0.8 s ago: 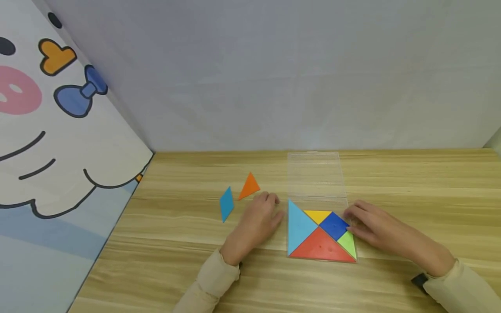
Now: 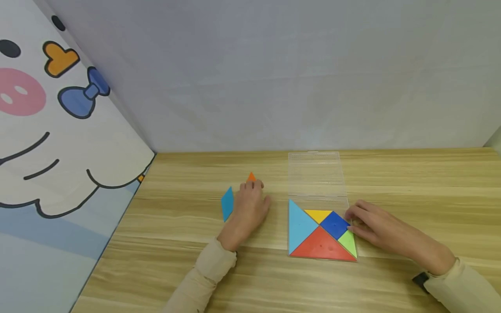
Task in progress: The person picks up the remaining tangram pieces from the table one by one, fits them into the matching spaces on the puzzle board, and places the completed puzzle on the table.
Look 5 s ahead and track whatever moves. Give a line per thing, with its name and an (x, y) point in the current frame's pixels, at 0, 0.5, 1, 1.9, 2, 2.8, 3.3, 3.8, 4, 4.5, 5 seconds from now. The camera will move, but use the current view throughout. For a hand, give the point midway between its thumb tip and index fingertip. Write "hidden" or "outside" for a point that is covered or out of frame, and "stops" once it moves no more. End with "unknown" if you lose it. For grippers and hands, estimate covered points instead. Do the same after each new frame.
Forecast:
blue parallelogram tangram piece: (228, 203) (228, 203) hidden hidden hidden (234, 196) (241, 192) (255, 191) (260, 191) (273, 194) (283, 196)
left hand: (262, 190) (246, 190) (237, 192) (229, 192) (229, 191) (230, 194) (239, 191) (251, 189) (256, 190) (269, 193) (279, 194)

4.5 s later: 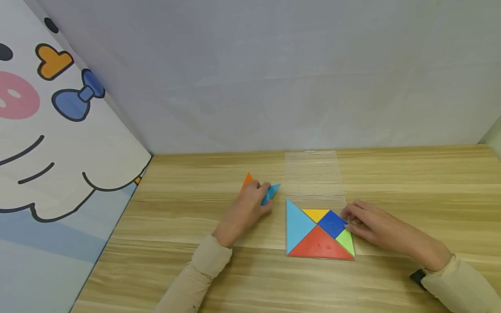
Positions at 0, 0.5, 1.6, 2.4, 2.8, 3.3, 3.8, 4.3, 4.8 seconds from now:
blue parallelogram tangram piece: (270, 194) (281, 195) (307, 200) (315, 203) (317, 205) (317, 205) (315, 203) (310, 203) (310, 203)
left hand: (266, 192) (277, 194) (298, 199) (304, 200) (306, 201) (307, 201) (308, 201) (307, 198) (295, 192)

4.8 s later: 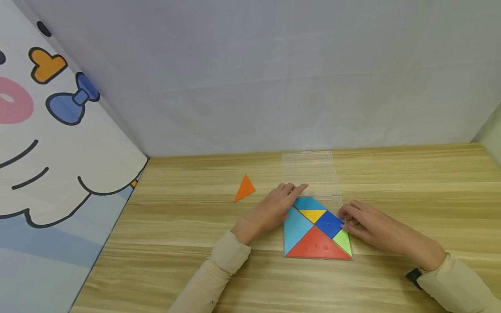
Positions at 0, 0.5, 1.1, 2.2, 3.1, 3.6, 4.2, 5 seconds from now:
orange triangle tangram piece: (245, 189) (245, 189) (245, 189) hidden (254, 189) (254, 192) (255, 195) (257, 198)
left hand: (292, 193) (285, 190) (276, 188) (257, 185) (253, 188) (252, 190) (251, 191) (255, 194)

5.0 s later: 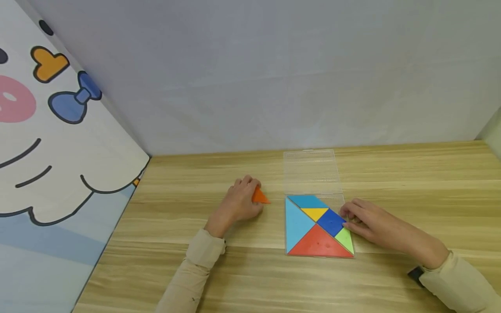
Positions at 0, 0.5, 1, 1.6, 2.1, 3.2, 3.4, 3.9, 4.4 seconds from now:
orange triangle tangram piece: (259, 197) (260, 196) (261, 197) (261, 196) (260, 199) (280, 196) (285, 196) (299, 198) (309, 201)
left hand: (256, 193) (258, 194) (258, 196) (255, 197) (255, 200) (273, 195) (277, 195) (289, 195) (301, 196)

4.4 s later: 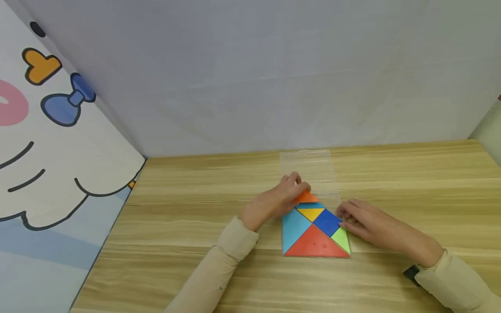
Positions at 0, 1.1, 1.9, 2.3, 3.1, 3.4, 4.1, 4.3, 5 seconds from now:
orange triangle tangram piece: (305, 198) (323, 202) (320, 200) stops
left hand: (297, 193) (314, 198) (313, 194) (306, 198) (300, 211) (299, 212) (297, 211) (293, 209) (287, 213)
right hand: (330, 218) (331, 217) (331, 217) (331, 217) (331, 217) (331, 216) (324, 207) (320, 201) (309, 199)

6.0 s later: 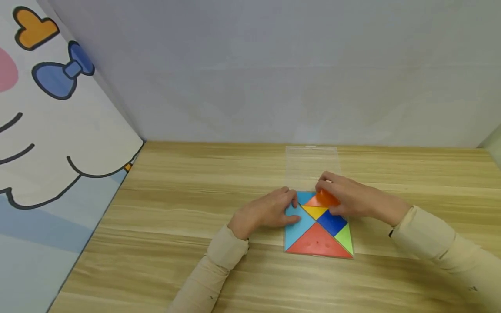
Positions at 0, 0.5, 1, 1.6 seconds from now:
orange triangle tangram piece: (323, 199) (326, 202) (335, 200) (339, 199)
right hand: (314, 199) (320, 201) (325, 201) (330, 199)

